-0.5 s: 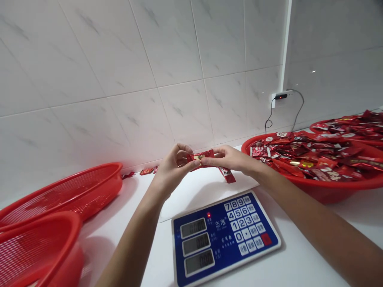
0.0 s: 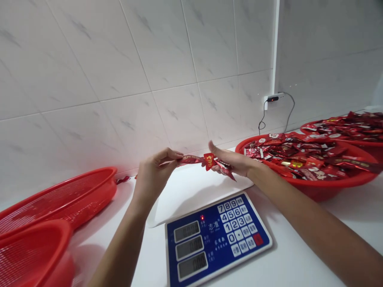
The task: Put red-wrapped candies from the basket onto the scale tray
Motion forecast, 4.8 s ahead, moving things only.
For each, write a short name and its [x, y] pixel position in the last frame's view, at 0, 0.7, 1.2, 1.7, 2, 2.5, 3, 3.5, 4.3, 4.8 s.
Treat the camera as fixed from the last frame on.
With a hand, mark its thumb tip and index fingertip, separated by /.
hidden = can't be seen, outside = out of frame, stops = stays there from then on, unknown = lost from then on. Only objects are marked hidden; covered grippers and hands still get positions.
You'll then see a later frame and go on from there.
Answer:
red candy with gold print: [189, 159] [197, 177] [194, 179] stops
small bright red candy with gold print: [209, 161] [212, 165] [205, 167] [196, 169] [197, 161] [198, 166] [213, 180] stops
red candy with white patterned wrapper: hidden hidden hidden hidden hidden hidden [209, 168] [202, 168] [200, 164] [199, 174]
dark red candy with white lettering: [226, 170] [228, 179] [224, 186] [224, 183] [223, 171] [226, 178] [223, 177] [221, 176] [225, 169] [224, 175]
left hand: [182, 161]/[180, 163] [190, 172]/[185, 167] [199, 166]/[199, 171] [194, 161]/[191, 167] [191, 155]/[191, 158] [200, 167]/[188, 162] [207, 169]/[203, 169] [203, 171]/[200, 172] [201, 167]/[197, 163] [201, 171]/[199, 178]
right hand: [202, 149]/[204, 169] [206, 173]/[211, 173] [197, 183]/[200, 186] [196, 173]/[197, 180] [199, 153]/[200, 172] [197, 167]/[204, 174] [199, 159]/[205, 164] [196, 165]/[204, 175] [200, 164]/[207, 170] [199, 174]/[206, 171]

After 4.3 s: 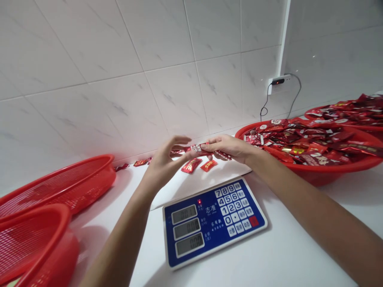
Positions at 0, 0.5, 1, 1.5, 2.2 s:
red candy with white patterned wrapper: [195, 149] [195, 159] [197, 174] stops
dark red candy with white lettering: [223, 155] [221, 161] [212, 153] [200, 159] [195, 153]
left hand: [196, 151]/[193, 148] [197, 156]/[195, 164] [190, 157]/[186, 163] [203, 153]/[194, 164] [195, 149]/[191, 157]
right hand: [196, 149]/[203, 156] [195, 160]/[202, 157] [207, 151]/[206, 152] [191, 144]/[194, 155] [195, 150]/[196, 156]

